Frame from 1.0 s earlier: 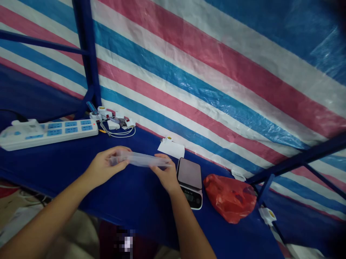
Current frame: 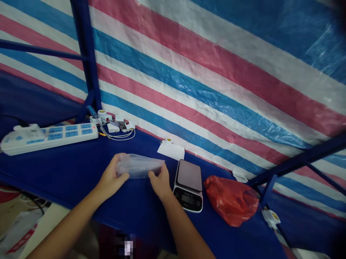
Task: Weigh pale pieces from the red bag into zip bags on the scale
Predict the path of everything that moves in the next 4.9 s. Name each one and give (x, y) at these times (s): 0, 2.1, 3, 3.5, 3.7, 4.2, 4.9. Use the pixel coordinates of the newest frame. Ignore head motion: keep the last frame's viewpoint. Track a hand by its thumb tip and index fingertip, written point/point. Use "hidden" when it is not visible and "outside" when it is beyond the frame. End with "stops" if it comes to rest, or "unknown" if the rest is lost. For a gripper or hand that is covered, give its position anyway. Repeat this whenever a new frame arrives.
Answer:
stack of clear zip bags: (139, 166) (135, 164) (134, 164) (135, 158) (138, 158) (139, 167) (140, 165)
clear zip bag: hidden (144, 226) (122, 189) (126, 182) (134, 179) hidden hidden
left hand: (127, 172)/(128, 157) (138, 209)/(134, 213) (127, 164)/(116, 145) (126, 157)/(122, 148) (129, 156)/(127, 150) (132, 167)/(133, 161) (129, 170)/(129, 150)
right hand: (151, 171)/(153, 163) (154, 164)/(157, 167) (151, 166)/(154, 169) (132, 189)/(160, 154) (137, 185)/(162, 154) (146, 169)/(164, 154) (152, 171)/(154, 160)

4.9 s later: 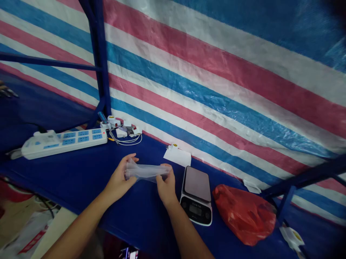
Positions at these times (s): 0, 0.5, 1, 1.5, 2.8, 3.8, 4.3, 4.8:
stack of clear zip bags: (147, 171) (150, 168) (149, 169) (153, 174) stops
clear zip bag: hidden hidden hidden hidden hidden (185, 251) outside outside
left hand: (136, 176)/(136, 156) (136, 171)/(139, 157) (137, 175)/(125, 162) (146, 174)/(138, 161) (155, 166)/(157, 159) (153, 211)/(171, 170) unknown
right hand: (159, 177)/(161, 167) (160, 175)/(167, 162) (165, 168)/(170, 163) (177, 170)/(184, 160) (170, 174)/(173, 164) (199, 235)/(198, 216) outside/(261, 247) outside/(234, 249)

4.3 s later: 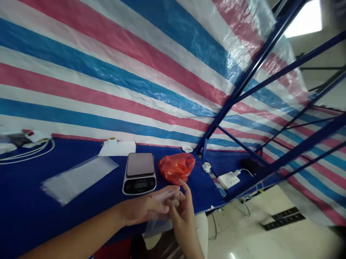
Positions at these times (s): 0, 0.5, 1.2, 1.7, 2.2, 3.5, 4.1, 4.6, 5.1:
clear zip bag: (161, 216) (156, 222) (160, 219) (152, 227) (138, 236) (141, 232) (144, 230) (142, 229) (141, 226)
right hand: (171, 200)/(179, 182) (171, 201)/(168, 195) (172, 210)/(168, 212) (167, 214)/(167, 220) (159, 219)/(155, 225) (190, 164)/(190, 164) (182, 158)/(178, 170) (170, 166)/(169, 160) (165, 163)/(166, 160)

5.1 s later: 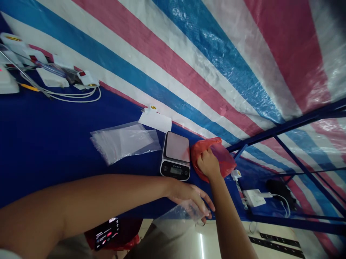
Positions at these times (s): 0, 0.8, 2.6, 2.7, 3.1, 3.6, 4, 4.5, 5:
clear zip bag: (177, 218) (181, 212) (186, 223) (185, 225) (184, 226) (180, 227) stops
red plastic bag: (214, 157) (215, 161) (222, 170) stops
handful of pale pieces: hidden hidden (223, 175) (218, 180) (218, 186) (217, 197) (217, 207) (213, 209) (207, 219)
left hand: (210, 218)/(213, 211) (208, 204)/(210, 198) (211, 220)/(213, 210) (211, 223)/(213, 216) (210, 224)/(210, 215) (209, 223)/(212, 215) (208, 231)/(214, 212) (204, 230)/(216, 204) (199, 235)/(219, 213)
right hand: (200, 154)/(199, 150) (200, 153)/(199, 152) (218, 166)/(213, 174) (213, 170)/(209, 179) (212, 178)/(207, 181) unknown

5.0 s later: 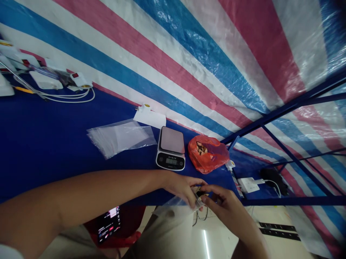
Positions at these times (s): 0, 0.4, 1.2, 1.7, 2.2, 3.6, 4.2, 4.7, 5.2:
clear zip bag: (176, 207) (177, 208) (177, 161) (178, 143) (178, 143) (180, 144) stops
handful of pale pieces: (199, 196) (179, 212) (178, 159) (177, 141) stops
single pale piece: hidden hidden hidden (197, 168) (194, 170) (196, 161) (191, 152) hidden hidden
left hand: (194, 213)/(212, 195) (195, 204)/(211, 191) (178, 122)/(171, 115) (159, 114)/(157, 114) (151, 124)/(149, 125) (166, 145)/(170, 140) (167, 146)/(173, 139) (166, 141)/(171, 132) (160, 126)/(144, 131)
right hand: (202, 197)/(197, 191) (199, 202)/(196, 203) unknown

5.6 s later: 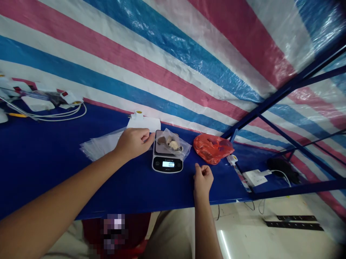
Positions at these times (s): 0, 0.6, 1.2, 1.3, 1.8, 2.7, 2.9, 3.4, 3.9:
clear zip bag: (174, 145) (174, 145) (168, 143) (168, 142) (171, 134) (170, 139) (170, 139) (169, 140) (166, 141)
handful of pale pieces: (171, 144) (171, 144) (167, 143) (166, 143) (170, 139) (168, 138) (168, 138) (168, 138) (161, 140)
left hand: (153, 135)/(141, 143) (143, 139)/(141, 145) (148, 130)/(141, 146) (146, 128)/(137, 144) (149, 128)/(149, 133) (146, 129)/(147, 126) (145, 127)/(146, 126) (146, 129)/(146, 128) (147, 130)/(148, 129)
right hand: (197, 164)/(201, 171) (199, 174)/(199, 174) (183, 142)/(185, 141) (184, 136)/(184, 135) (187, 121)/(183, 122) (194, 149)/(195, 150) (192, 156)/(193, 158) (183, 136)/(184, 136) (180, 135)/(183, 132)

